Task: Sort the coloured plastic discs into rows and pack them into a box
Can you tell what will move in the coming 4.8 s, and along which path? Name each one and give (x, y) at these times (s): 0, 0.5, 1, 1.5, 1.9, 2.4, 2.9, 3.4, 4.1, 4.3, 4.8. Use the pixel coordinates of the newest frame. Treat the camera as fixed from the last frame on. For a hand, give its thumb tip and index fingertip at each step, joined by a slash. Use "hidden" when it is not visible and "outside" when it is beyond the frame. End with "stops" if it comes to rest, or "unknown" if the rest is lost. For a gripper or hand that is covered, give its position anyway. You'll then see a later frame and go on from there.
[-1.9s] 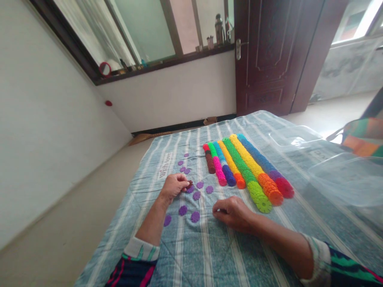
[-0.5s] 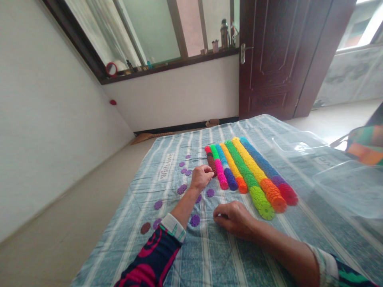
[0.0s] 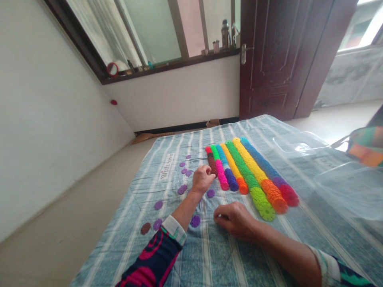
brown plastic disc: (145, 228) (145, 228) (145, 228) (145, 228) (145, 228) (145, 228) (146, 234) (182, 196) (215, 176) hidden hidden
left hand: (212, 176)/(211, 174) (213, 176)/(212, 176) (208, 179)/(208, 181) (205, 179)/(207, 181) (172, 197)/(172, 200) (149, 220)/(148, 222) (146, 235)/(143, 234) (182, 196)/(179, 199) (212, 176)/(213, 177) (212, 176)/(212, 177) (187, 185)/(187, 187)

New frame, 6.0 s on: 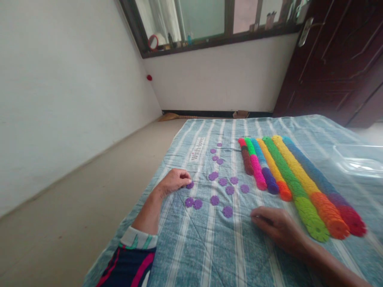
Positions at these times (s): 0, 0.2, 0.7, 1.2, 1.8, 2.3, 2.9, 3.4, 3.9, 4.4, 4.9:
purple plastic disc: (189, 185) (190, 185) (189, 194) (191, 202) (189, 200) (199, 185) (250, 168) (250, 169) (250, 169) hidden hidden
purple plastic disc: (189, 203) (189, 203) (189, 203) (189, 203) (189, 201) (199, 185) (250, 169) stops
left hand: (191, 182)/(190, 183) (191, 188)/(190, 185) (190, 194)/(188, 192) (188, 205)/(189, 202) (189, 200)/(187, 198) (199, 186)/(195, 186) (246, 169)/(246, 172) (245, 168)/(247, 168) (246, 169)/(246, 170) (211, 182)/(210, 185) (197, 206)/(198, 203)
right hand: (253, 218)/(254, 226) (253, 218)/(254, 226) (254, 219)/(254, 224) (255, 219)/(254, 225) (255, 218)/(253, 224) (253, 215)/(250, 221) (252, 214)/(248, 218) (252, 213)/(248, 217) (252, 214)/(248, 218) (253, 215)/(250, 221) (254, 216)/(252, 221)

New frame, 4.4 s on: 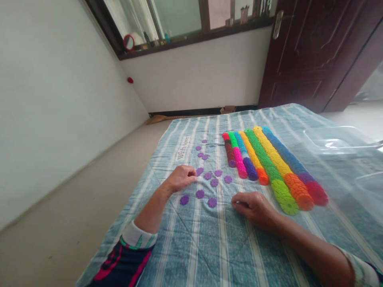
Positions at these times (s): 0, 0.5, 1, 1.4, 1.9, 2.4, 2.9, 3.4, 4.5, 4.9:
purple plastic disc: (184, 200) (184, 202) (200, 193) (201, 194) (203, 189) (232, 162) (233, 161) hidden hidden hidden
purple plastic disc: (200, 194) (200, 194) (200, 194) (201, 195) (203, 191) (232, 162) stops
purple plastic disc: (212, 203) (212, 203) (212, 203) (212, 203) (212, 203) (212, 203) (212, 203) (212, 203) (212, 202) (215, 180)
left hand: (195, 179)/(194, 182) (184, 204)/(184, 202) (200, 193)/(200, 194) (199, 196)/(199, 196) (202, 192)/(200, 192) (229, 165)/(230, 167) (228, 162)/(232, 161) (226, 163)/(226, 164) (210, 204)/(209, 201) (214, 181)/(213, 182)

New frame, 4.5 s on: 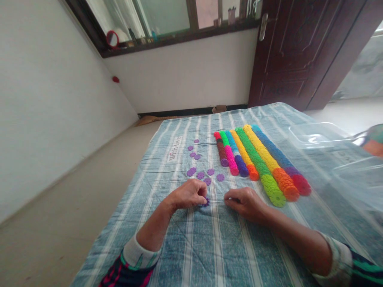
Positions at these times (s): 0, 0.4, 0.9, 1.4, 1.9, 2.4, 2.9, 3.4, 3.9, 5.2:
purple plastic disc: (205, 202) (207, 180) (207, 180) (216, 169) (226, 162) (225, 162) hidden hidden hidden hidden
purple plastic disc: (208, 182) (208, 182) (207, 181) (215, 169) (226, 163) (225, 163) hidden hidden hidden hidden
purple plastic disc: (211, 172) (211, 172) (211, 172) (216, 170) (226, 163) (225, 162) (224, 164) (224, 164) (224, 164) hidden
purple plastic disc: (220, 178) (220, 178) (220, 178) (220, 178) (220, 178) (220, 178) (221, 176) (218, 176) (211, 171) (226, 163)
left hand: (204, 203)/(202, 201) (207, 181)/(206, 182) (205, 183)/(204, 182) (215, 171)/(213, 171) (223, 163)/(223, 164) (220, 164)/(221, 165) (220, 178)/(220, 177) (216, 177)/(216, 177) (207, 171)/(207, 173) (223, 164)/(224, 164)

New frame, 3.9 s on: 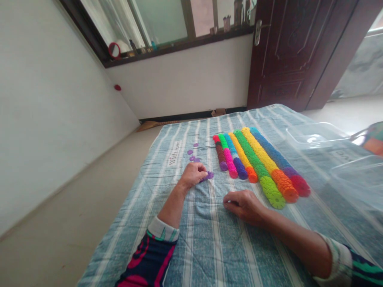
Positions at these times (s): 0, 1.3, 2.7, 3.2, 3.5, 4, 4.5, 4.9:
purple plastic disc: (210, 175) (225, 166) stops
purple plastic disc: (203, 179) hidden hidden (200, 178) (200, 179) (189, 177) (191, 178) (206, 172)
purple plastic disc: (189, 176) (189, 176) (189, 176) (189, 176) (189, 176) (189, 176) (191, 179) (205, 173)
left hand: (207, 175)/(207, 176) (222, 167)/(223, 167) (210, 167)/(214, 165) (199, 180)/(200, 180) (198, 180)/(198, 179) (187, 176)/(187, 176) (190, 180)/(188, 180) (206, 174)/(201, 175)

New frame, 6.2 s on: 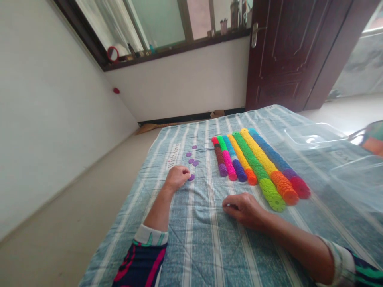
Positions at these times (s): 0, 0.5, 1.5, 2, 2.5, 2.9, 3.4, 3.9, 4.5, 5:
purple plastic disc: (191, 177) (191, 177) (196, 165) (206, 168) (223, 173) (223, 172) hidden hidden hidden hidden
purple plastic disc: (196, 163) (196, 163) (196, 165) (206, 168) (224, 173) stops
left hand: (190, 176)/(190, 177) (190, 180)/(189, 180) (194, 165)/(194, 165) (206, 167)/(204, 169) (222, 174)/(221, 175) (220, 170)/(222, 168) (183, 163)/(184, 163) (187, 163)/(188, 165) (190, 163)/(190, 163) unknown

